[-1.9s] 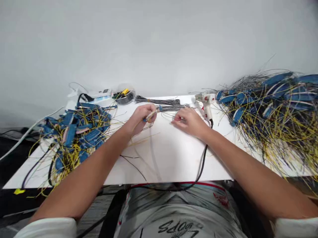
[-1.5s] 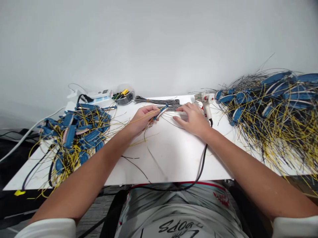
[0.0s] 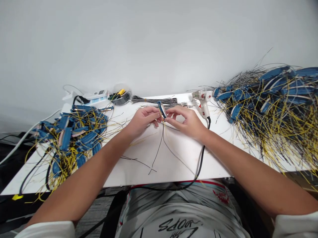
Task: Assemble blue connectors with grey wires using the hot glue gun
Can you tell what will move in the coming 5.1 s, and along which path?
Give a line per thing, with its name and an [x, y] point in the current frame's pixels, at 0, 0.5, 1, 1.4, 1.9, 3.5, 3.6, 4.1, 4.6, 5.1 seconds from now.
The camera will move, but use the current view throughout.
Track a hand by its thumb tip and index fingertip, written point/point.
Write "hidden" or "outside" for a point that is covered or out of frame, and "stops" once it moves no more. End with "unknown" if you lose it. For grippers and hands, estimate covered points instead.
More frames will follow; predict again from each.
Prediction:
blue connector with thin wires: [162, 110] [164, 115] [168, 111] [169, 112] [166, 123] [157, 118] [155, 117] [154, 116] stops
white hot glue gun: [203, 100] [203, 100] [203, 100] [203, 100] [203, 100] [203, 100] [203, 100] [211, 88] [178, 98] [176, 111]
left hand: [163, 114]/[162, 116] [163, 116]/[169, 123] [164, 117]/[163, 124] [165, 122]/[167, 127] [167, 122]/[161, 129] [164, 119]/[157, 124] [163, 117]/[157, 122] [161, 116]/[155, 121] [161, 116]/[157, 121] [152, 106]/[156, 116]
right hand: [166, 120]/[165, 115] [171, 118]/[168, 117] [176, 112]/[174, 112] [174, 111]/[175, 112] [170, 122]/[168, 112] [221, 87]/[219, 98] [219, 98]/[219, 97] [206, 96]/[211, 102] [174, 109]/[173, 110] [171, 119]/[169, 115]

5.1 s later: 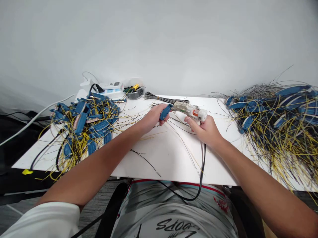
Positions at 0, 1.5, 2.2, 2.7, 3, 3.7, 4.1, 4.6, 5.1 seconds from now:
white hot glue gun: [191, 112] [191, 112] [191, 112] [190, 113] [189, 113] [191, 112] [190, 113] [204, 104] [219, 103]
left hand: [167, 104]/[169, 114] [170, 106]/[172, 114] [171, 106]/[171, 115] [172, 106]/[172, 115] [172, 105]/[172, 114] [172, 106]/[170, 114] [174, 107]/[170, 115] [171, 105]/[172, 113] [168, 106]/[171, 113]
right hand: [186, 119]/[183, 115] [186, 118]/[181, 117] [185, 118]/[181, 116] [185, 118]/[180, 113] [185, 119]/[182, 118] [187, 118]/[184, 122] [187, 118]/[185, 119] [198, 108]/[198, 115] [212, 104]/[231, 96]

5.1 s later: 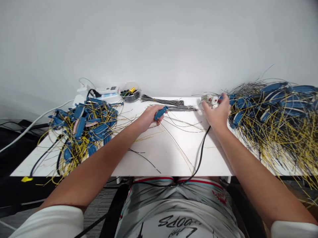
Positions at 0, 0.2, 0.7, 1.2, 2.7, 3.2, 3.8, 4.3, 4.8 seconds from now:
blue connector with thin wires: [160, 113] [160, 113] [163, 116] [160, 113] [169, 112] [170, 112] [170, 114] stops
left hand: [163, 106]/[166, 113] [163, 106]/[166, 114] [166, 109]/[164, 119] [163, 105]/[165, 113] [168, 108]/[169, 114] [169, 109]/[170, 115] [170, 109]/[172, 115] [170, 111]/[171, 116] [171, 112]/[173, 117]
right hand: [204, 103]/[221, 95] [211, 96]/[219, 83] [169, 118]/[173, 120] [180, 107]/[180, 113] [178, 110]/[187, 121] [174, 116]/[190, 121] [182, 108]/[188, 117] [178, 111]/[186, 122] [178, 117]/[187, 124]

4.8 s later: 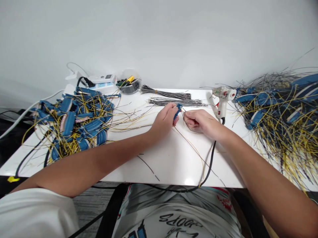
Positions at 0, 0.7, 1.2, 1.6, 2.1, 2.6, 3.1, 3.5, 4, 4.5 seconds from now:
left hand: [177, 108]/[178, 114] [178, 108]/[177, 117] [179, 110]/[178, 119] [182, 110]/[178, 119] [186, 111]/[178, 120] stops
right hand: [185, 114]/[195, 124] [184, 112]/[193, 123] [184, 113]/[193, 123] [184, 112]/[193, 123] [185, 114]/[187, 125] [185, 115]/[186, 126] [184, 115]/[185, 125] [185, 115]/[186, 126] [186, 113]/[195, 121] [186, 113]/[193, 120]

